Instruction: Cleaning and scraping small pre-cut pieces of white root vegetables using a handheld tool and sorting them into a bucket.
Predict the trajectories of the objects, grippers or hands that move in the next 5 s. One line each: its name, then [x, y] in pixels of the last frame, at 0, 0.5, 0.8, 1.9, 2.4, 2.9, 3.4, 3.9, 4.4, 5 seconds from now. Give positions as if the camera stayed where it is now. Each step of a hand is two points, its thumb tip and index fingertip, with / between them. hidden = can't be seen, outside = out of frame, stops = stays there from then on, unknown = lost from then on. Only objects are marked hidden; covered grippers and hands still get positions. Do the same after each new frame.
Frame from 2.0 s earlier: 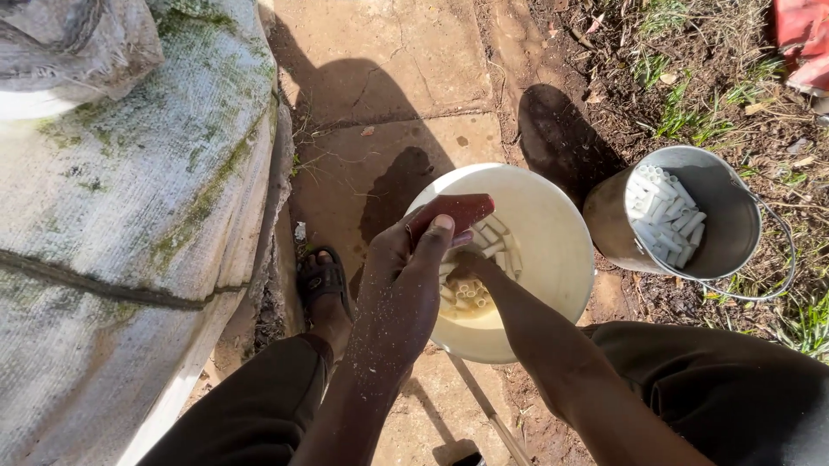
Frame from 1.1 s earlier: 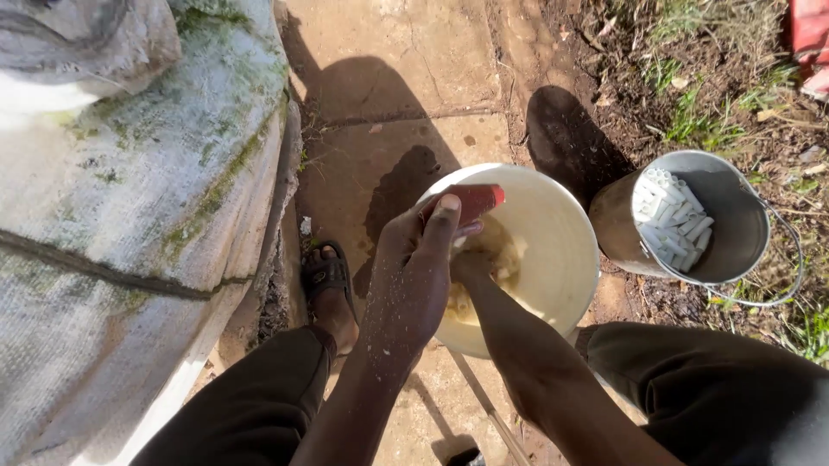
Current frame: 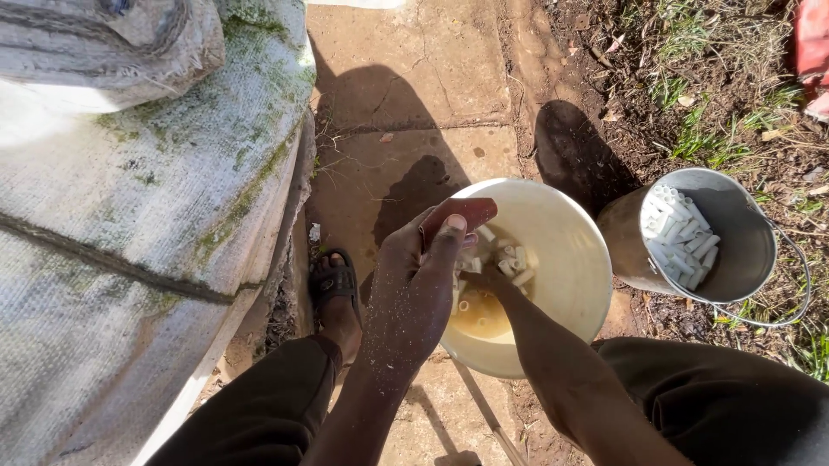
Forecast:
folded red sandpaper scraper: [461, 214] [465, 207] [457, 210] [454, 200] [447, 201] [461, 207] [457, 153] [453, 206] [431, 223] [458, 224]
short white hollow cylindrical piece: hidden hidden hidden hidden hidden hidden [464, 245] [478, 216] [479, 244] [485, 254]
left hand: [457, 215]/[497, 201] [463, 208]/[503, 208] [458, 217]/[490, 212] [449, 195]/[470, 206] [445, 198]/[470, 208] [455, 201]/[470, 230] [452, 142]/[430, 181] [454, 207]/[456, 197] [440, 214]/[452, 207] [462, 218]/[486, 215]
right hand: [460, 267]/[481, 244] [437, 266]/[452, 250] [423, 258]/[433, 252] [461, 318]/[458, 269] [455, 279]/[467, 241] [428, 289]/[424, 253] [453, 269]/[442, 250] [472, 240]/[460, 205] [486, 266]/[465, 236] [480, 283]/[469, 243]

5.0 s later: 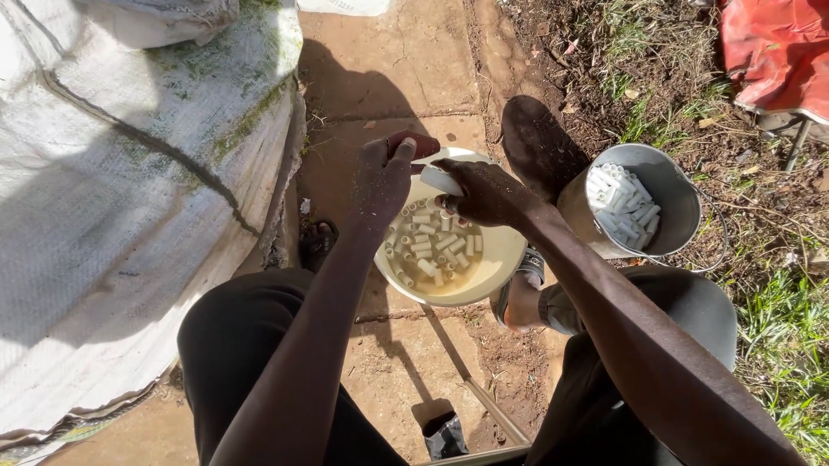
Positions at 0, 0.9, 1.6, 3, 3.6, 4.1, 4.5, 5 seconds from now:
folded red sandpaper scraper: [414, 145] [414, 141] [412, 130] [401, 104] [411, 108] stops
short white hollow cylindrical piece: [442, 181] [452, 175] [476, 135] [427, 102] [442, 103] [434, 106] [440, 103] [446, 103]
left hand: [416, 138]/[436, 140] [412, 136]/[430, 135] [397, 116]/[412, 126] [401, 117]/[413, 104] [403, 117]/[413, 105] [400, 115]/[410, 108] [404, 110]/[418, 104] [415, 114]/[422, 100]
right hand: [437, 201]/[431, 176] [462, 191]/[441, 192] [457, 153]/[460, 139] [410, 104]/[416, 99] [423, 99]/[425, 92] [425, 112]/[427, 101] [425, 108]/[427, 93] [429, 104]/[430, 88]

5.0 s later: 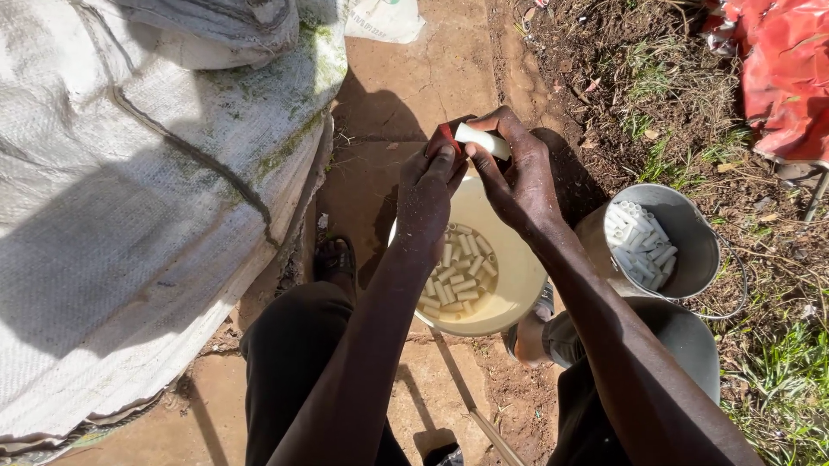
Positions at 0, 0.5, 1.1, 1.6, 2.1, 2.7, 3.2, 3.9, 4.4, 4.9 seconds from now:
folded red sandpaper scraper: [448, 138] [451, 149] [441, 129] [450, 122] [452, 123] [452, 129] [448, 140] [438, 144] [441, 141] [444, 138]
short white hollow cylindrical piece: [483, 140] [476, 138] [462, 141] [467, 154] [495, 147] [481, 153] [487, 130] [460, 154] [464, 160] [498, 136]
left hand: [450, 147]/[456, 134] [440, 145]/[455, 137] [435, 143]/[441, 132] [431, 143]/[445, 136] [435, 130]/[447, 126] [437, 139]/[451, 141] [428, 138]/[440, 140] [430, 137]/[448, 143] [433, 138]/[454, 142] [429, 140]/[441, 141]
right hand: [467, 139]/[468, 124] [463, 141]/[465, 124] [464, 142]/[460, 141] [454, 158]/[460, 151] [484, 144]/[491, 143] [468, 152]/[477, 145] [480, 137]/[481, 128] [440, 155]/[445, 141] [453, 163]/[459, 147] [487, 140]/[487, 122]

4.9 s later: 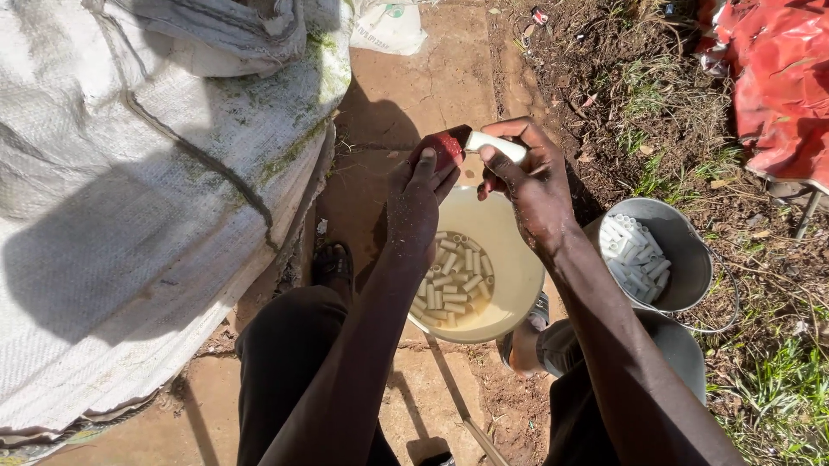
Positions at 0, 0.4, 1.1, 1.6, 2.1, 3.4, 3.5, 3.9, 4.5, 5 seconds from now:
folded red sandpaper scraper: [444, 148] [449, 143] [444, 135] [485, 127] [490, 160] [482, 140] [479, 138] [489, 137] [464, 126] [457, 132]
short white hollow cylindrical piece: [496, 148] [487, 155] [428, 169] [433, 188] [429, 166] [452, 166] [446, 166] [455, 156] [444, 147] [444, 143]
left hand: [430, 149]/[442, 151] [443, 145]/[458, 147] [433, 143]/[433, 142] [444, 162]/[451, 151] [409, 128]/[437, 133] [451, 152]/[463, 153] [435, 150]/[457, 149] [446, 131]/[467, 138] [437, 135]/[455, 159] [432, 141]/[454, 146]
right hand: [486, 151]/[486, 134] [495, 147]/[480, 136] [485, 146]/[480, 141] [484, 110]/[470, 111] [483, 148]/[479, 150] [466, 144]/[463, 146] [463, 142]/[457, 141] [482, 127]/[468, 139] [469, 132]/[454, 113] [466, 143]/[451, 117]

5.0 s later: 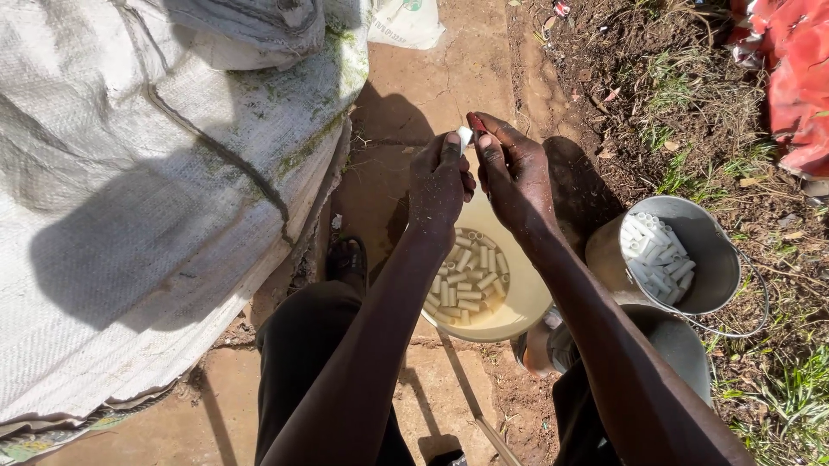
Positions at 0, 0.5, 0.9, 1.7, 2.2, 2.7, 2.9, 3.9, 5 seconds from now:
folded red sandpaper scraper: [477, 127] [478, 127] [476, 125] [485, 136] [490, 155] [485, 161] [488, 176] [471, 211] [463, 140]
short white hollow cylindrical piece: [462, 138] [465, 140] [466, 136] [455, 138] [462, 141] [455, 139] [462, 144] [520, 152] [525, 133]
left hand: [451, 136]/[472, 141] [456, 139]/[474, 140] [454, 132]/[476, 135] [472, 131]/[473, 156] [484, 144]/[482, 145] [478, 134]/[481, 136] [480, 144]/[479, 143] [508, 173]/[492, 168] [459, 145]/[466, 150]
right hand: [485, 139]/[470, 111] [482, 146]/[468, 117] [487, 137]/[476, 107] [504, 138]/[494, 145] [497, 143]/[495, 149] [491, 139]/[492, 143] [498, 128]/[498, 119] [488, 153]/[496, 156] [505, 135]/[511, 118]

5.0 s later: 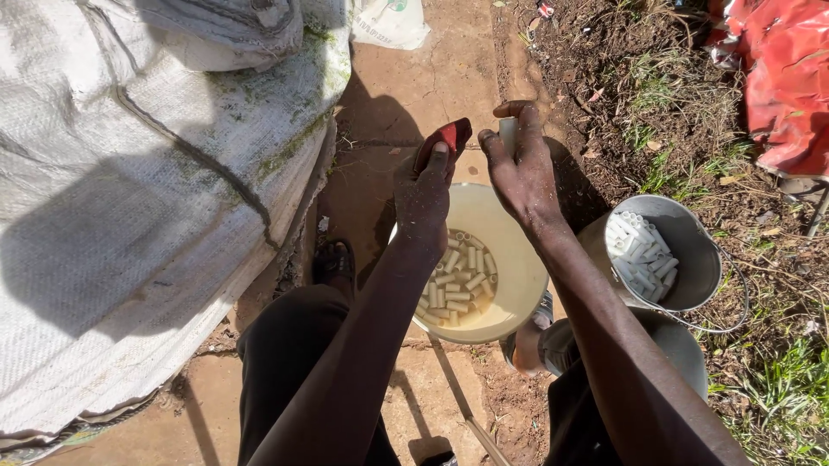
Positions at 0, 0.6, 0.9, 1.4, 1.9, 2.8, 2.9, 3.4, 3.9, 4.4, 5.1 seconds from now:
short white hollow cylindrical piece: [508, 135] [481, 130] [482, 131] [489, 137] [473, 154] [482, 130] [460, 148] [465, 135] [484, 137] [478, 138] [484, 142]
left hand: [443, 146]/[450, 152] [445, 151]/[465, 145] [440, 125]/[464, 127] [442, 125]/[464, 129] [434, 129]/[456, 122] [431, 127]/[449, 131] [431, 131]/[446, 139] [433, 127]/[447, 128] [444, 127]/[459, 124] [440, 129]/[466, 135] [447, 139]/[473, 146]
right hand: [488, 136]/[494, 119] [472, 133]/[470, 118] [473, 129]/[467, 114] [474, 129]/[472, 123] [455, 155]/[460, 136] [458, 133]/[462, 122] [441, 144]/[441, 129] [478, 129]/[463, 132] [470, 135]/[471, 124] [462, 136]/[468, 127] [469, 136]/[476, 131]

